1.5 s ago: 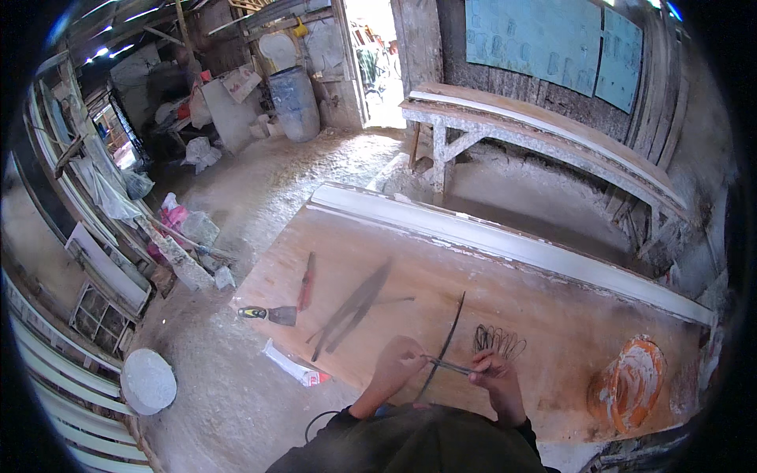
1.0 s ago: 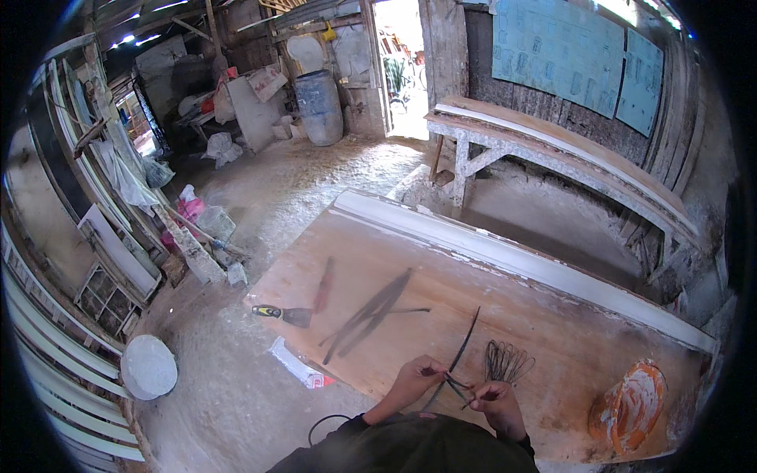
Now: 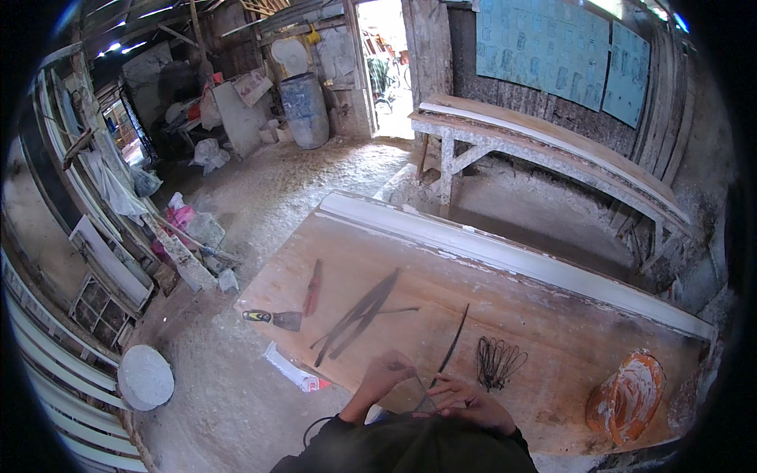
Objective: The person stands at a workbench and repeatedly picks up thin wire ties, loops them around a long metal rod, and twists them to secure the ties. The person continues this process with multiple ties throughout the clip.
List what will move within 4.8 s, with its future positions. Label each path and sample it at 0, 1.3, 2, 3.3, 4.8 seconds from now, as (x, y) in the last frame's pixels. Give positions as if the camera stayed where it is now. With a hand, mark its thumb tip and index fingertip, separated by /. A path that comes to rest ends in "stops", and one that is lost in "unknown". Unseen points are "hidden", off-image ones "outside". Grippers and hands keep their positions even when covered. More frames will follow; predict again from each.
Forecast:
black rubber tie strip: (425, 391) (443, 393) (457, 381) (448, 376) (432, 390)
left hand: (412, 372)/(410, 369) (429, 373)/(426, 371) (437, 395)/(436, 393) (428, 372)/(425, 371) (430, 370)/(424, 369)
right hand: (442, 419)/(438, 412) (457, 409)/(449, 402) (478, 372)/(481, 369) (467, 385)/(468, 380) (444, 420)/(440, 412)

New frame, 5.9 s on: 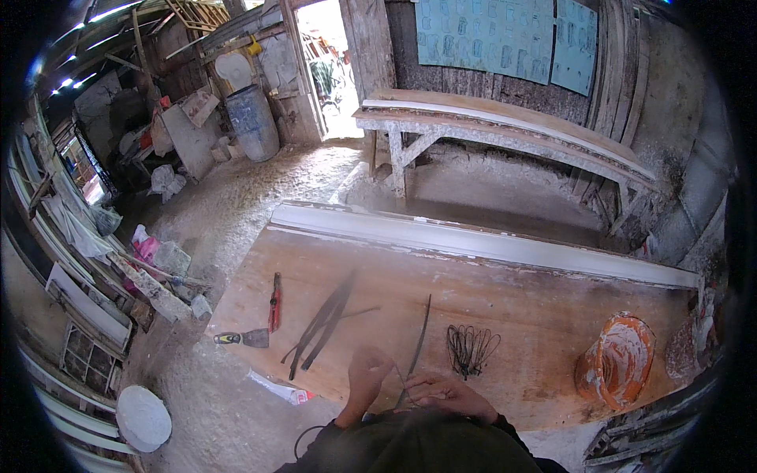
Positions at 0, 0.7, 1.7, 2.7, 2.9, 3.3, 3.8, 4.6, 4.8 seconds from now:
black rubber tie strip: (402, 381) (449, 375) (459, 357) (458, 345) (456, 340) hidden hidden hidden hidden
black rubber tie strip: (419, 346) (419, 346) (419, 346) (427, 344) (427, 355) (411, 364) (432, 356) (449, 316) (448, 317)
left hand: (392, 363)/(389, 361) (445, 405)/(442, 402) (404, 361)/(401, 362) (408, 375)/(401, 371) (403, 376)/(403, 371) (372, 362)/(371, 360) (372, 367)/(371, 361) (425, 373)/(426, 371) (426, 375)/(426, 371)
right hand: (421, 407)/(414, 400) (447, 353)/(448, 352) (444, 370)/(451, 368) (470, 359)/(479, 357) (454, 367)/(463, 348) (444, 378)/(446, 381) (505, 352)/(494, 356) (442, 359)/(436, 356) (439, 360)/(435, 355)

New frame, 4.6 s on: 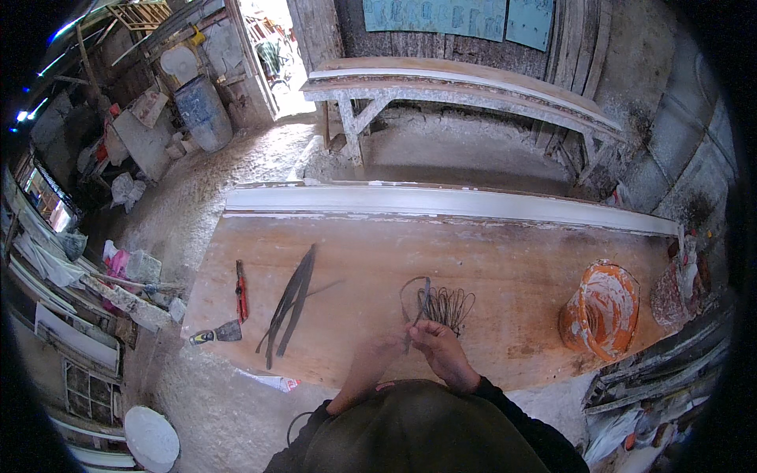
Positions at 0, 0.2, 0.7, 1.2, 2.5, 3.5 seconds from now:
black rubber tie strip: (416, 285) (415, 286) (396, 290) (378, 297) (394, 318) (398, 342)
left hand: (401, 348)/(403, 345) (403, 349)/(402, 346) (405, 345)/(403, 345) (389, 339)/(392, 342) (393, 345)/(380, 335) (395, 356)/(380, 338)
right hand: (415, 332)/(409, 329) (413, 332)/(408, 328) (407, 337)/(406, 331) (401, 355)/(396, 349) (401, 358)/(399, 353) (404, 346)/(402, 346)

